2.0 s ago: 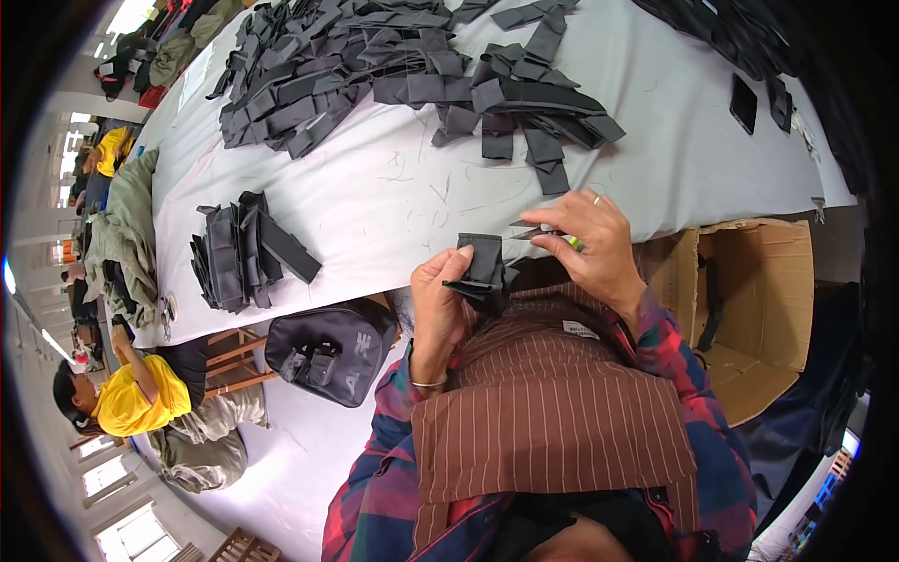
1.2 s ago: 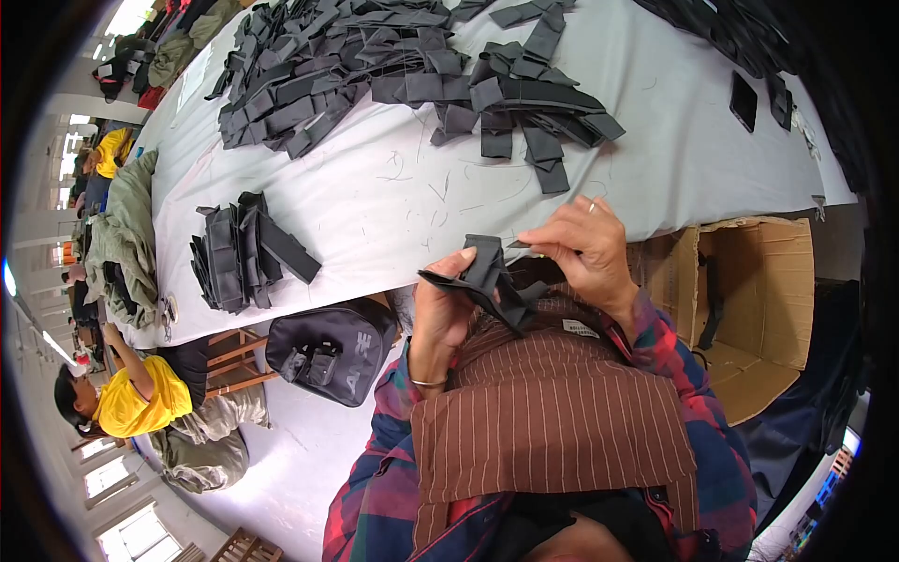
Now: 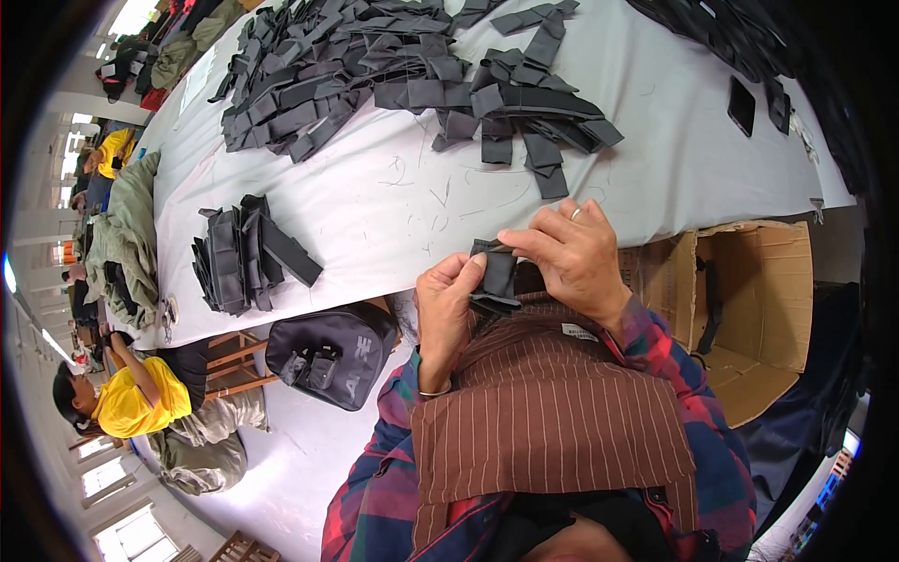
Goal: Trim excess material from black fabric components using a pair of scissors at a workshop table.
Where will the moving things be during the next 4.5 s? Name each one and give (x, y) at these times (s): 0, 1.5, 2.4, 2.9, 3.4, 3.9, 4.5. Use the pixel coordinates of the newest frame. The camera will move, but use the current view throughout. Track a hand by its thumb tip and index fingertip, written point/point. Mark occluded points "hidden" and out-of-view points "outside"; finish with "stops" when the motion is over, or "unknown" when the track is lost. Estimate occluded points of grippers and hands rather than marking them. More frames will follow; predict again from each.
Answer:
thread snips with neon green ribbon: (514, 249) (519, 294) (529, 250) (501, 268) (534, 257) (549, 251) (559, 248)
black fabric strap piece: (493, 275) (485, 249) (486, 250) (491, 246) (493, 246) (478, 257) (455, 257)
left hand: (478, 256)/(493, 264) (480, 273)/(482, 240) (496, 282)/(494, 254) (501, 291)/(497, 277) (494, 283)/(490, 244) (492, 287)/(487, 258) (493, 273)/(474, 272)
right hand: (524, 248)/(510, 236) (523, 283)/(506, 276) (528, 254)/(530, 242) (510, 268)/(512, 256) (515, 264)/(517, 254) (539, 255)/(534, 249) (558, 251)/(561, 237)

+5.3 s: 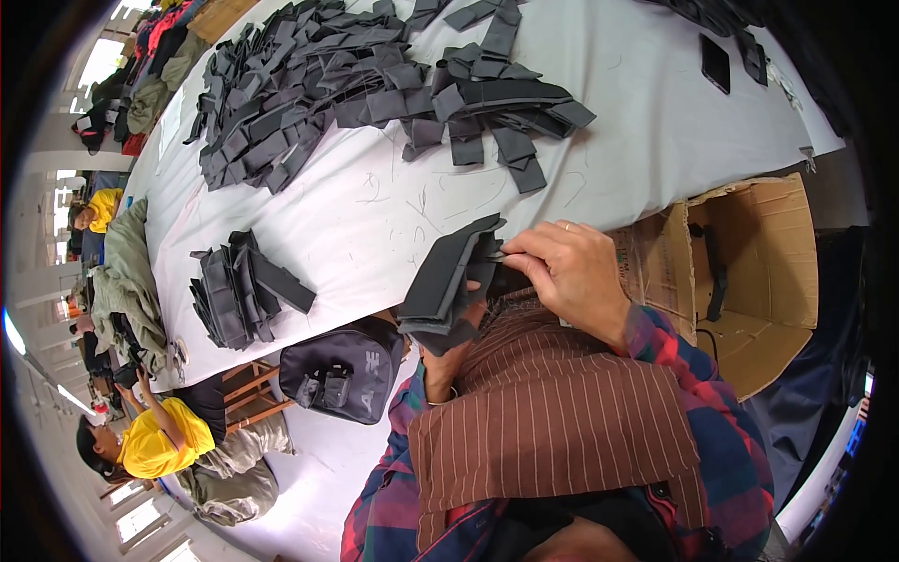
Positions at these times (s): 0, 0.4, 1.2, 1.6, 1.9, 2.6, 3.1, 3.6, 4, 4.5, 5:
thread snips with neon green ribbon: (506, 256) (500, 262) (483, 257) (484, 255) (515, 241) (496, 209) (477, 231) (499, 291) (519, 244) (500, 298) (479, 261)
black fabric strap piece: (447, 278) (443, 268) (444, 276) (443, 277) (415, 263) (473, 271) (474, 279) (452, 251) (457, 257) (456, 249) (463, 249)
left hand: (486, 297)/(466, 278) (472, 289)/(441, 254) (483, 290)/(437, 245) (480, 283)/(447, 247) (424, 259)/(424, 255) (474, 263)/(478, 247) (474, 264)/(482, 248) (433, 252)/(458, 234) (436, 252)/(452, 233) (452, 257)/(466, 240) (475, 270)/(470, 241)
right hand: (516, 258)/(521, 253) (510, 265)/(510, 253) (495, 264)/(497, 255) (491, 258)/(498, 253) (510, 248)/(507, 231) (483, 229)/(476, 197) (482, 234)/(475, 220) (511, 275)/(482, 273) (491, 266)/(484, 240) (504, 287)/(485, 284) (485, 258)/(479, 244)

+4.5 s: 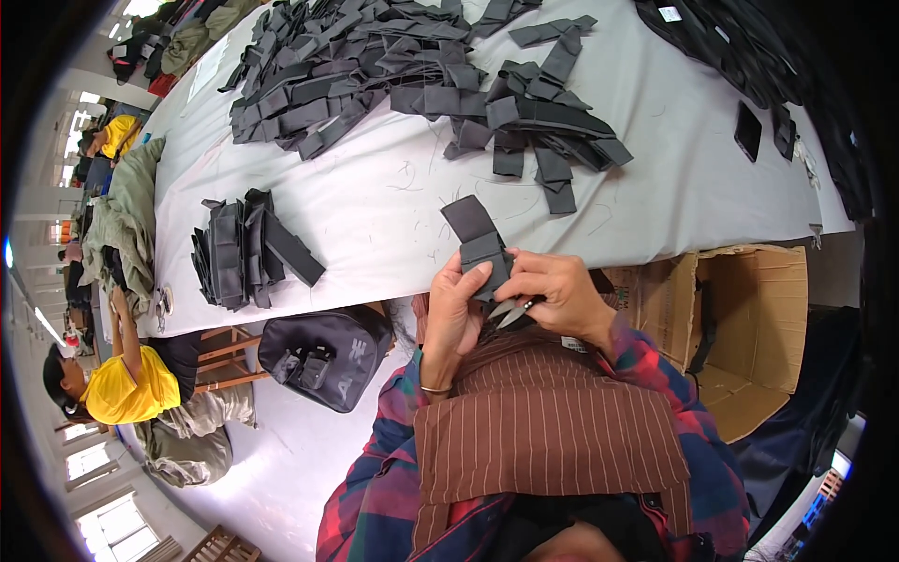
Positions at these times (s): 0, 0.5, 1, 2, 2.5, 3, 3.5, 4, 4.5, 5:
thread snips with neon green ribbon: (515, 308) (504, 268) (507, 225) (519, 306) (507, 321) (516, 264) (520, 254) (528, 255) (560, 244) (594, 171)
black fabric strap piece: (483, 253) (490, 254) (487, 260) (475, 250) (454, 253) (433, 250) (415, 247) (219, 240) stops
black fabric strap piece: (556, 117) (556, 117) (556, 117) (556, 117) (556, 117) (556, 117) (556, 117) (556, 117) (556, 117) (556, 152)
left hand: (478, 259)/(493, 246) (497, 276)/(497, 248) (498, 276)/(494, 262) (490, 281)/(495, 250) (444, 258)/(444, 240) (449, 280)/(424, 230) (399, 256)/(383, 222) (232, 243)/(216, 236) (495, 136)/(503, 108) (529, 175)/(533, 136)
right hand: (520, 298)/(505, 291) (511, 267)/(508, 251) (514, 229)/(517, 216) (529, 298)/(502, 287) (521, 306)/(504, 309) (511, 275)/(509, 254) (517, 266)/(512, 247) (530, 261)/(525, 246) (555, 249)/(551, 234) (592, 174)/(589, 163)

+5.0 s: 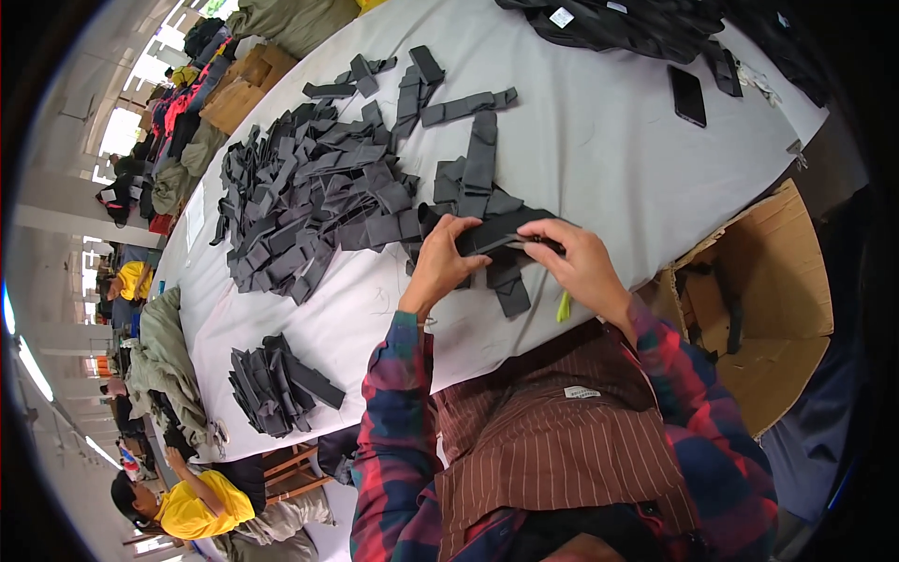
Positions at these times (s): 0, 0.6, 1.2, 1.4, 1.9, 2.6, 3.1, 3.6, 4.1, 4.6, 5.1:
thread snips with neon green ribbon: (534, 242) (510, 225) (533, 224) (544, 248) (577, 225) (503, 205) (528, 278) (492, 341) (499, 372) (484, 387) (488, 378)
black fabric strap piece: (499, 232) (495, 259) (486, 261) (503, 266) (457, 233) (464, 233) (454, 295) (449, 329) (467, 351) stops
left hand: (484, 262)/(476, 223) (495, 285)/(489, 255) (494, 289)/(462, 256) (509, 304)/(481, 269) (447, 246)/(451, 220) (439, 242)/(453, 236) (455, 328)/(440, 297) (467, 381)/(441, 337) (492, 405)/(453, 353) stops
right hand: (531, 247)/(528, 235) (492, 227)/(498, 230) (519, 231)/(517, 221) (540, 251)/(538, 237) (569, 228)/(565, 214) (501, 207)/(504, 200) (522, 281)/(520, 266) (493, 344)/(489, 331) (502, 374)/(499, 363) (492, 386)/(490, 377) (490, 381)/(488, 371)

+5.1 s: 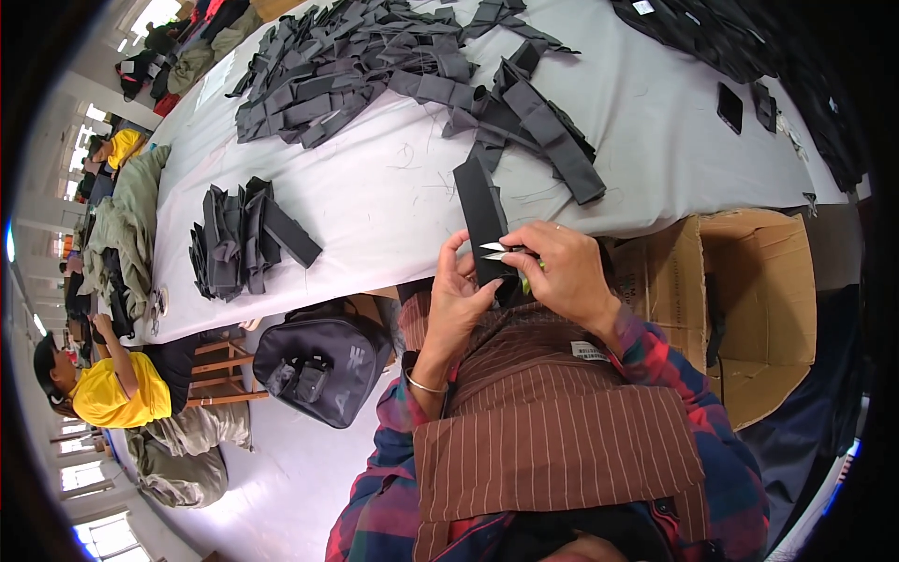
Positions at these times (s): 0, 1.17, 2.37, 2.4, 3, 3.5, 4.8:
thread snips with neon green ribbon: (510, 251) (527, 214) (508, 215) (507, 215) (527, 210) (512, 261) (543, 286)
black fabric strap piece: (485, 225) (492, 249) (498, 249) (498, 248) (492, 248) (490, 247) (466, 224)
left hand: (503, 284)/(474, 229) (501, 294)/(489, 258) (502, 302)/(501, 271) (502, 302)/(501, 271) (498, 297)/(493, 270) (483, 272)/(480, 241) (482, 246)/(459, 230)
right hand: (512, 256)/(513, 243) (523, 216)/(525, 207) (507, 219)/(506, 210) (506, 220)/(504, 210) (516, 213)/(514, 204) (496, 268)/(498, 264) (528, 289)/(533, 278)

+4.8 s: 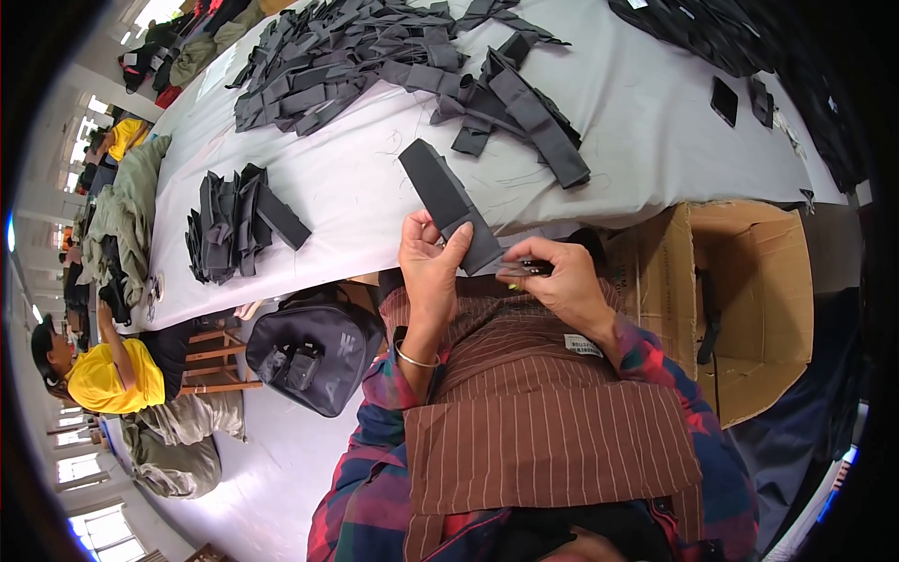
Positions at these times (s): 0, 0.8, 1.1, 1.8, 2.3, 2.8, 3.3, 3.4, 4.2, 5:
thread snips with neon green ribbon: (525, 267) (538, 197) (526, 250) (507, 223) (495, 240) (500, 254) (539, 180) (542, 177) (494, 227) (484, 229)
black fabric strap piece: (449, 205) (485, 208) (478, 203) (469, 196) (475, 202) (487, 196) (500, 225) (504, 225) (454, 193) (454, 194)
left hand: (464, 227)/(442, 211) (473, 251)/(472, 206) (466, 246)/(466, 197) (497, 247)/(457, 185) (495, 245)/(461, 192) (497, 248)/(475, 203) (493, 246)/(487, 217) (493, 245)/(487, 223) (455, 232)/(448, 230) (458, 236)/(451, 232)
right hand: (510, 270)/(516, 259) (526, 202)/(525, 189) (512, 259)/(506, 245) (508, 228)/(507, 212) (501, 243)/(495, 224) (505, 251)/(482, 239) (516, 191)/(509, 190) (519, 190)/(511, 190) (502, 238)/(488, 211) (492, 233)/(483, 217)

